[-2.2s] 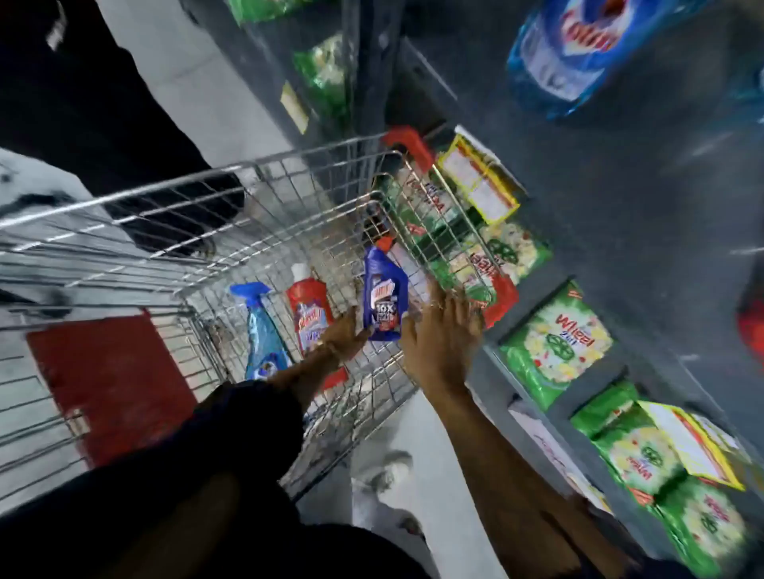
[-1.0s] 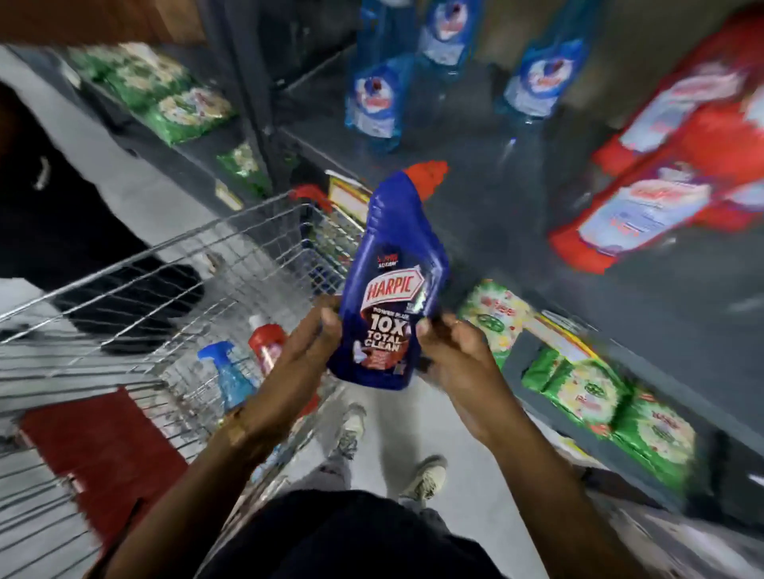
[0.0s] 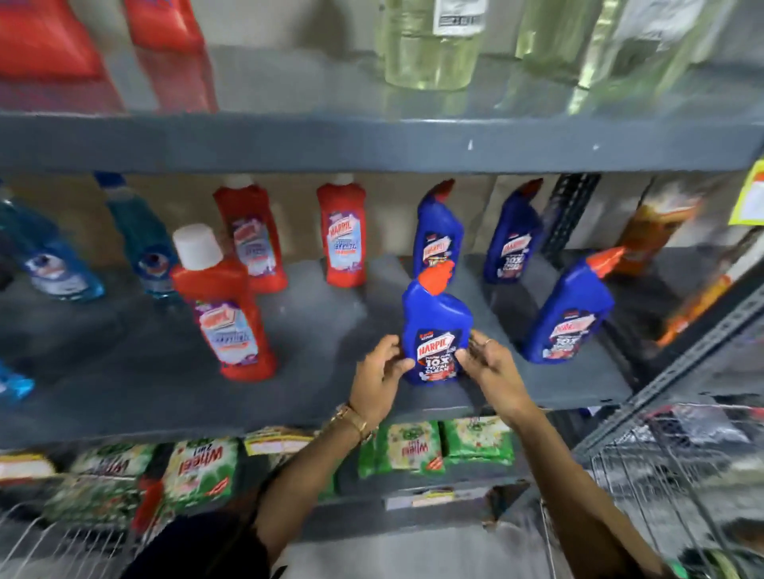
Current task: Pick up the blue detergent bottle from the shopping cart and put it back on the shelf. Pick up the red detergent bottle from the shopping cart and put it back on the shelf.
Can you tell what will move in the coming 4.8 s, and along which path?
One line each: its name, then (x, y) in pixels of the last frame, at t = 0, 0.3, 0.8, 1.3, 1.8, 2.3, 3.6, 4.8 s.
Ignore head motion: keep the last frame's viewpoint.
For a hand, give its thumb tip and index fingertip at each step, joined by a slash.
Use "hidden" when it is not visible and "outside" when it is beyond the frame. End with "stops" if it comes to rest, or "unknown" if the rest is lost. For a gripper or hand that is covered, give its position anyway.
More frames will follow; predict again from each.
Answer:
blue Harpic detergent bottle: (434, 331) (461, 313) (462, 325) stops
red Harpic detergent bottle: outside outside outside outside outside outside (328, 384) (369, 304)
left hand: (413, 357)/(404, 350) (439, 336)/(431, 327) (389, 373)/(380, 341) outside outside outside (303, 415)/(311, 400) (139, 517)/(151, 503)
right hand: (452, 352)/(448, 331) (478, 337)/(476, 316) (445, 393)/(438, 382) outside outside outside (354, 404)/(337, 400) (198, 492)/(195, 495)

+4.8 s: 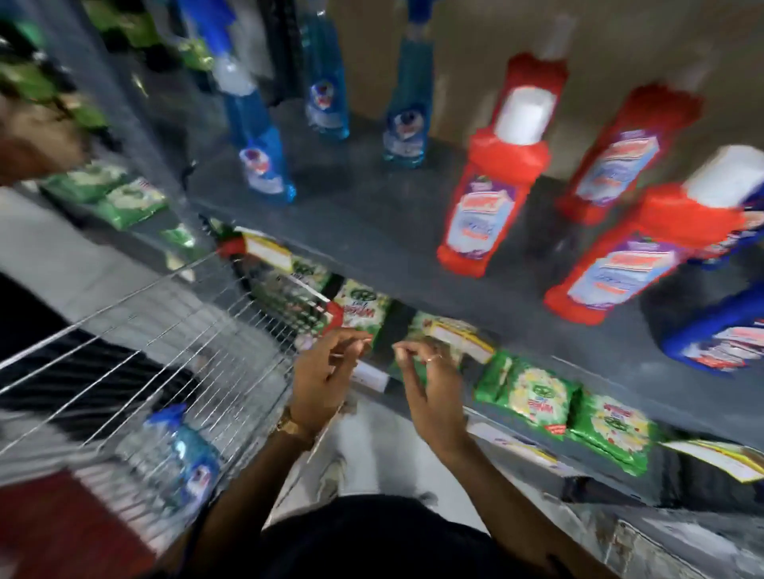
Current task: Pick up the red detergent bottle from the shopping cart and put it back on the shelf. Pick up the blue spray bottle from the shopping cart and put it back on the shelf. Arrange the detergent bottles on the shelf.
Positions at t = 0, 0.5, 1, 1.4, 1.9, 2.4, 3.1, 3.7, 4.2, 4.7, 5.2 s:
red Harpic detergent bottle: (639, 253) (639, 253) (639, 253) (639, 253) (639, 253) (639, 253) (639, 253) (639, 253) (618, 250) (613, 248) (611, 245)
blue Colin spray bottle: (192, 455) (183, 459) (194, 470) (186, 431) (241, 335) (346, 296) (367, 161) (361, 161) (359, 164) (361, 162) (366, 155)
left hand: (358, 343)/(365, 336) (201, 470)/(189, 472) (203, 479)/(196, 489) (194, 449)/(185, 448) (217, 370)/(229, 351) (320, 325)/(335, 307) (343, 189)/(346, 167) (389, 236)/(322, 178) (383, 235)/(327, 179) (385, 237)/(330, 176) (474, 311)/(437, 269)
right hand: (402, 348)/(392, 348) (247, 408)/(254, 413) (249, 413)/(260, 406) (234, 404)/(247, 397) (254, 351)/(250, 349) (361, 328)/(353, 318) (373, 197)/(382, 178) (537, 264)/(538, 291) (529, 285)/(585, 294) (527, 284)/(585, 291) (646, 322)/outside

